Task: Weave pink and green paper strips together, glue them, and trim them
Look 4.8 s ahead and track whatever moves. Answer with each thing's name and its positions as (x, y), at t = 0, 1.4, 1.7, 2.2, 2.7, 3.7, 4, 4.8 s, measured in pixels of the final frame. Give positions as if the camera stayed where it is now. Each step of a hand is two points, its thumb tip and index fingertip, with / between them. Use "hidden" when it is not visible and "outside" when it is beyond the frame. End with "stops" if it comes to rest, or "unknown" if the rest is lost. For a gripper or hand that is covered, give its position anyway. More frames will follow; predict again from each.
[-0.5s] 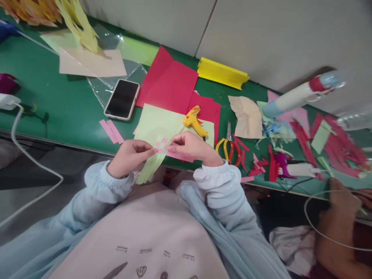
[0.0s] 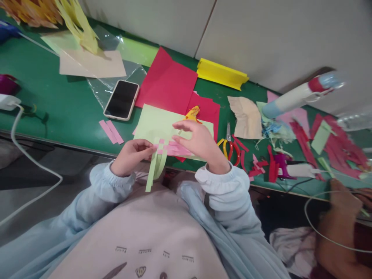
left hand: (159, 148)/(154, 150) (160, 141)/(155, 144) (159, 143)/(155, 146) (161, 145)/(156, 147) (162, 143)/(157, 148) (164, 141)/(159, 143) (160, 137)/(161, 145) (170, 156)/(169, 158)
right hand: (175, 139)/(173, 134) (155, 157)/(163, 168) (172, 138)/(170, 136) (168, 142)/(170, 145) (165, 145)/(169, 147) (166, 144)/(170, 148) (168, 142)/(170, 145) (166, 133)/(170, 140)

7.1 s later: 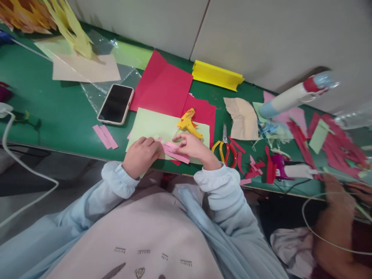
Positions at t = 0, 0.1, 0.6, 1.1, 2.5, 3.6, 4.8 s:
woven pink and green paper strips: (164, 149) (165, 149) (167, 148) (168, 148) (162, 146) (158, 145) (157, 146)
left hand: (160, 150)/(158, 148) (162, 150)/(158, 148) (164, 149)/(159, 146) (163, 145)/(158, 146) (157, 144)/(155, 147) (151, 156)/(155, 152) (146, 146)/(152, 144)
right hand: (173, 152)/(173, 142) (173, 152)/(173, 142) (169, 150)/(173, 142) (167, 143)/(171, 145) (166, 150)/(165, 149) (184, 147)/(180, 152) (192, 151)/(176, 154)

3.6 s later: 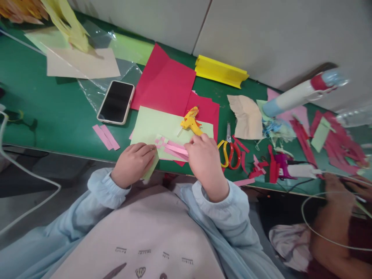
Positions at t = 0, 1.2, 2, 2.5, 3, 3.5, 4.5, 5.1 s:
woven pink and green paper strips: (161, 146) (160, 148) (165, 152) (163, 151) (166, 156) (166, 159) (163, 152) (168, 154)
left hand: (154, 157)/(158, 152) (149, 147)/(155, 145) (158, 144)/(162, 144) (162, 143)/(157, 140) (163, 145)/(156, 142) (161, 147)/(157, 146) (154, 145)/(152, 145) (160, 150)/(161, 150)
right hand: (188, 148)/(184, 152) (196, 152)/(180, 154) (184, 156)/(174, 155) (197, 145)/(201, 142) (165, 158)/(166, 157) (162, 156)/(163, 154) (172, 159)/(174, 159) (220, 152)/(219, 153)

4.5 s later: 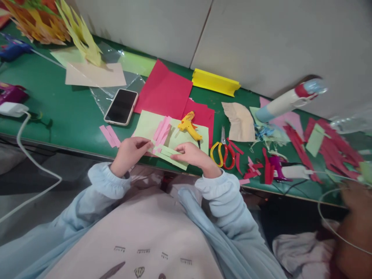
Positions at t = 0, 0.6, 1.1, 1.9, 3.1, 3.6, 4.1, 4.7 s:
woven pink and green paper strips: (160, 146) (165, 148) (173, 149) (173, 149) (165, 151) (165, 149) (164, 148) (164, 151)
red and yellow handled scissors: (223, 148) (223, 148) (223, 148) (224, 168) (195, 184) (195, 182) (200, 186) (188, 205)
left hand: (153, 143)/(151, 145) (158, 148)/(159, 149) (192, 161)/(191, 162) (173, 178)/(176, 178) (161, 159)/(163, 154) (161, 158)/(160, 155) stops
right hand: (170, 157)/(172, 158) (215, 153)/(215, 154) (219, 155)/(229, 149) (212, 173)/(214, 159) (185, 192)/(188, 172) (185, 192)/(187, 171) (191, 199)/(190, 175) (188, 215)/(177, 196)

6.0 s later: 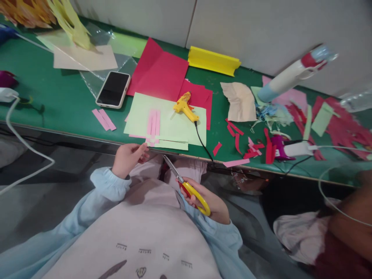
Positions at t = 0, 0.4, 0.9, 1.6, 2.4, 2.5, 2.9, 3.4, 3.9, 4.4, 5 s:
woven pink and green paper strips: (155, 138) (155, 138) (155, 138) (159, 143) (156, 151) stops
red and yellow handled scissors: (184, 184) (184, 184) (184, 183) (187, 181) (182, 182) (181, 183) (178, 183) (177, 183) (178, 185) (175, 186) (173, 184)
left hand: (148, 143)/(148, 151) (149, 145)/(148, 153) (148, 145)/(147, 144) (155, 156)/(149, 155) (157, 158)/(156, 162) (156, 159)/(155, 164) (158, 161)/(156, 166) (158, 160)/(157, 165) (160, 157)/(159, 159) (161, 154)/(160, 155) (162, 154)/(160, 156)
right hand: (190, 197)/(178, 184) (191, 197)/(178, 184) (191, 195)/(178, 183) (193, 195)/(180, 181) (191, 191)/(175, 181) (190, 192)/(174, 181) (186, 191)/(170, 182) (179, 187)/(169, 181) (180, 189)/(171, 184) (176, 190)/(167, 182) (174, 189)/(166, 185)

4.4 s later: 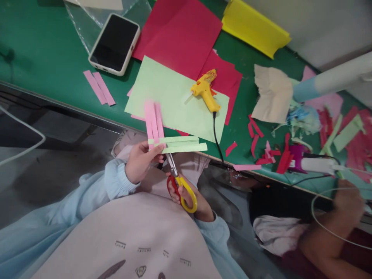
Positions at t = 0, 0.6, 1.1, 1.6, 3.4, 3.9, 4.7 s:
red and yellow handled scissors: (177, 181) (176, 180) (176, 179) (175, 177) hidden hidden (176, 171)
right hand: (178, 187)/(168, 175) (177, 187)/(167, 178) (181, 186)/(166, 174) (180, 184)/(168, 183) unknown

